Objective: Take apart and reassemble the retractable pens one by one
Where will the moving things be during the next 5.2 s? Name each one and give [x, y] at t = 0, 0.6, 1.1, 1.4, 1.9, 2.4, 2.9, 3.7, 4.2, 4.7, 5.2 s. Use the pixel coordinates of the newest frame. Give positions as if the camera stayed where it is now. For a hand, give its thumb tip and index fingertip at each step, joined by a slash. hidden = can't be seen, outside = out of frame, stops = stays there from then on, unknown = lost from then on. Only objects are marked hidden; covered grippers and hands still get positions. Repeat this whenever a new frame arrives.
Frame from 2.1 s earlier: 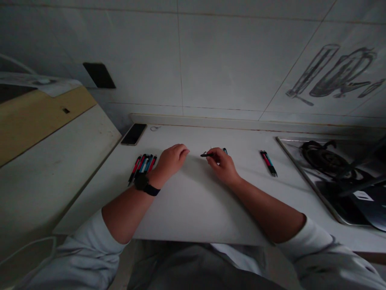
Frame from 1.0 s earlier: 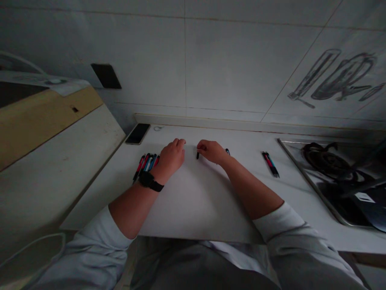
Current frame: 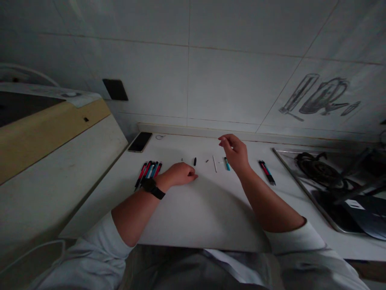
black pen grip section: [195, 162] [195, 162] [195, 162] [195, 162] [195, 162] [195, 162] [195, 162] [203, 165] [210, 166] stops
silver pen tip cone: [182, 160] [182, 160] [182, 160] [182, 160] hidden hidden hidden [193, 158] [198, 165] [201, 166] [202, 168]
left hand: [196, 177]/[189, 180] [196, 178]/[189, 181] [196, 177]/[189, 181] [198, 176]/[191, 178] [185, 162]/[187, 152] [180, 161]/[184, 163] [189, 161]/[191, 163] [193, 160]/[195, 158] [200, 167]/[199, 167] stops
right hand: [222, 139]/[219, 142] [205, 184]/[211, 189] [205, 184]/[210, 189] [205, 184]/[210, 188] [205, 184]/[209, 188] [205, 184]/[208, 188] [202, 166]/[196, 161] [202, 166]/[200, 164] [209, 167]/[205, 165] [207, 169]/[204, 167] [206, 170]/[204, 168]

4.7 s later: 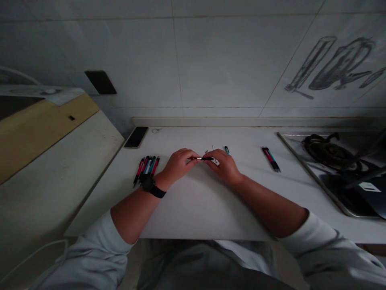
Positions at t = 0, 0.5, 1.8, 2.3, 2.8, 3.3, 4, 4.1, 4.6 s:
black pen grip section: [206, 159] [206, 159] [204, 155] [204, 157] [199, 153] [199, 152] [199, 153] [200, 154] [202, 155]
right hand: [205, 161]/[203, 159] [205, 161]/[202, 160] [207, 159]/[205, 157] [207, 158]/[206, 158] [210, 154]/[208, 148] [207, 158]/[205, 160] [211, 154]/[208, 155] stops

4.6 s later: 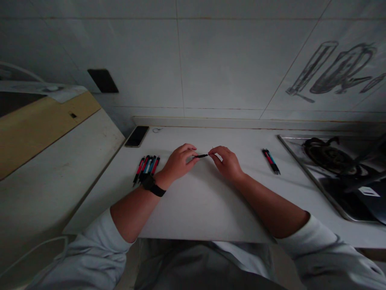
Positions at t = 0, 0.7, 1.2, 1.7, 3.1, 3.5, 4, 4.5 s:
white ink refill: hidden hidden hidden [215, 155] [209, 152] [207, 154] stops
right hand: [212, 155]/[209, 155] [212, 154]/[209, 155] [210, 156]/[207, 155] [220, 153]/[215, 150] [214, 153]/[209, 154] [212, 155]/[208, 155] stops

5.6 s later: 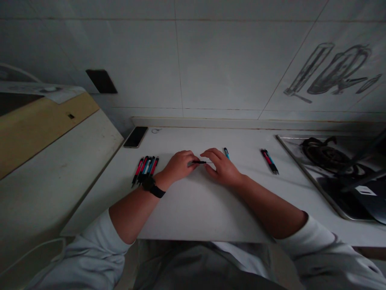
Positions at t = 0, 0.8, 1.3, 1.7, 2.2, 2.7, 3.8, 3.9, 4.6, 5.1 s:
blue pen barrel: [226, 153] [229, 150] [207, 160] [199, 153] [201, 155] [201, 155] [204, 155] [204, 155] [214, 148] [219, 149]
white ink refill: [209, 164] [209, 172] [209, 172] [209, 172] [209, 172] [209, 172] [209, 172] [209, 172] [209, 173] [208, 156]
left hand: [198, 164]/[199, 163] [197, 171]/[199, 168] [198, 164]/[198, 160] [195, 157]/[196, 156] [195, 159]/[197, 158] [195, 159]/[197, 158] [197, 161]/[199, 160] [197, 161]/[199, 160] [198, 170]/[199, 166] [195, 159]/[196, 158]
right hand: [207, 165]/[200, 157] [234, 154]/[232, 152] [210, 162]/[206, 161] [221, 154]/[217, 151] [223, 154]/[220, 155] [226, 154]/[223, 155] [211, 153]/[212, 152] [210, 154]/[211, 152] [217, 148]/[218, 145] [220, 148]/[219, 146]

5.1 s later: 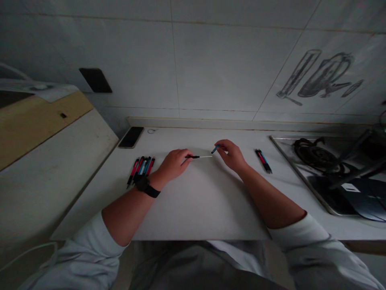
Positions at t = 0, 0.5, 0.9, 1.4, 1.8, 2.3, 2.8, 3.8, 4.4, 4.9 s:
blue pen barrel: [215, 149] [217, 151] [215, 153] [209, 160] stops
right hand: [216, 149]/[215, 147] [213, 152]/[211, 151] [211, 154]/[207, 152] [206, 160]/[202, 158] stops

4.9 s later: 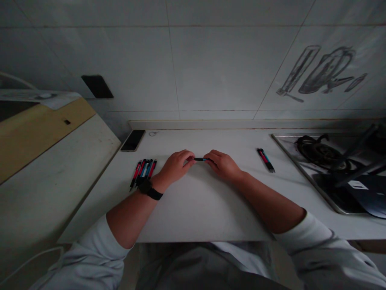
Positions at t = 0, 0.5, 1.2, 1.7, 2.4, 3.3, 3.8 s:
black pen grip section: [199, 160] [199, 161] [199, 161] [197, 157] [210, 166] [263, 156] [263, 167]
blue pen barrel: [208, 160] [208, 161] [209, 162] [208, 156] [214, 153] [261, 147] [259, 159]
silver pen tip cone: hidden hidden hidden [191, 157] [209, 171] hidden hidden
left hand: [195, 160]/[194, 161] [194, 161]/[194, 163] [194, 161]/[194, 163] [193, 160]/[192, 159] [199, 169]/[198, 169] stops
right hand: [206, 161]/[203, 161] [206, 162]/[203, 162] [205, 163]/[202, 163] [210, 159]/[209, 156] [217, 146]/[218, 144] [259, 140]/[260, 136] [253, 153]/[255, 150]

